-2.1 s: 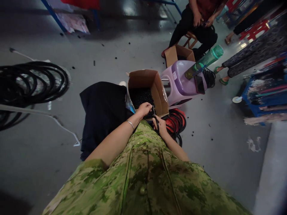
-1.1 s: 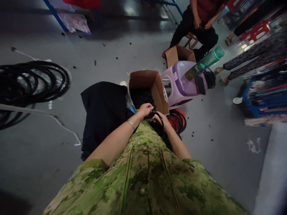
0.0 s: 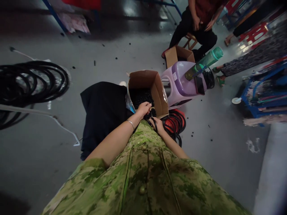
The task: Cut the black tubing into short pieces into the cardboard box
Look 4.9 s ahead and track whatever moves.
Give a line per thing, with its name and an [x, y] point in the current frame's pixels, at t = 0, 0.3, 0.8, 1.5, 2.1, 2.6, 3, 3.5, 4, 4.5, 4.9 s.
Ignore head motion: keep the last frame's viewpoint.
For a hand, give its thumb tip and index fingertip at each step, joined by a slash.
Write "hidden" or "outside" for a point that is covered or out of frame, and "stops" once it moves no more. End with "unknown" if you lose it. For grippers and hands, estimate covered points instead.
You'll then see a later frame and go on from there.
black-handled scissors: [153, 120] [155, 121] [159, 118] [158, 117] [158, 117] [156, 118] [156, 117] [156, 117] [155, 116] [153, 116] [153, 115]
right hand: [149, 119]/[148, 120] [153, 118]/[151, 119] [156, 118]/[154, 114] [154, 116]/[152, 112] [154, 117]/[153, 115] [152, 117]/[152, 117] [152, 117]/[152, 116] [152, 114]/[151, 115] unknown

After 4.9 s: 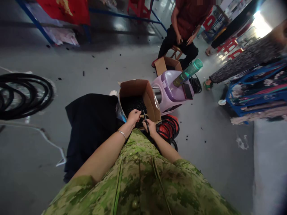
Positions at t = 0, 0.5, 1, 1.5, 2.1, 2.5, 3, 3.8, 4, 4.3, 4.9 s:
black tubing: [141, 115] [138, 110] [140, 111] [143, 114] stops
left hand: [141, 112]/[140, 113] [140, 107]/[138, 107] [141, 107]/[140, 109] [144, 110]/[143, 112] stops
right hand: [143, 122]/[142, 121] [140, 125]/[139, 122] [138, 127]/[139, 124] [146, 123]/[145, 120] [144, 122]/[143, 119] [144, 122]/[143, 120] [144, 123]/[143, 121] [143, 123]/[143, 121] stops

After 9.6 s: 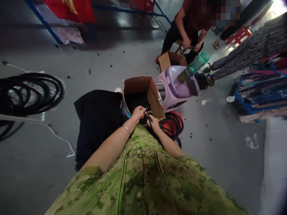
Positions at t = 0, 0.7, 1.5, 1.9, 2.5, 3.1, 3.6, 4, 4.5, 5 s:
black-handled scissors: [149, 119] [152, 118] [150, 119] [149, 118] [156, 113] [157, 112] [158, 111] [164, 107] [159, 111] [154, 118]
black tubing: [146, 111] [147, 112] [146, 111] [146, 111] [150, 111] [152, 113] [152, 114] [154, 109] [152, 109] [149, 108]
left hand: [146, 109]/[145, 110] [148, 111]/[147, 111] [145, 109]/[144, 110] [145, 109]/[145, 109] [151, 111]/[150, 110] [154, 113]/[153, 113] [157, 114]/[154, 115] [154, 110]/[152, 110] [150, 109]/[151, 109] [149, 107]/[149, 107]
right hand: [148, 120]/[146, 116] [148, 119]/[147, 116] [148, 120]/[146, 118] [146, 118]/[146, 116] [154, 110]/[152, 108] [154, 109]/[153, 107] [153, 109]/[154, 106] [159, 104]/[159, 102] [155, 108]/[155, 107] [149, 120]/[149, 117]

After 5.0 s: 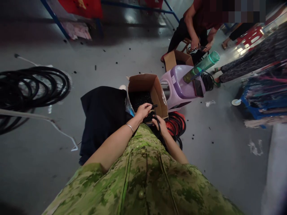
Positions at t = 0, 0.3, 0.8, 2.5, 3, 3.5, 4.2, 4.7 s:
right hand: [152, 119]/[152, 116] [153, 117]/[152, 114] [153, 117]/[152, 114] [150, 116]/[150, 115] [150, 116]/[150, 115] [151, 115]/[150, 114] [150, 119]/[149, 120] [149, 120]/[149, 122]

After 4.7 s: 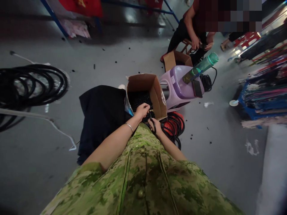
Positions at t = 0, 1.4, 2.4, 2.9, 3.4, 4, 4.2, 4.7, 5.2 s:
right hand: [148, 120]/[148, 122] [151, 117]/[150, 115] [150, 118]/[149, 118] [150, 115]/[149, 117] stops

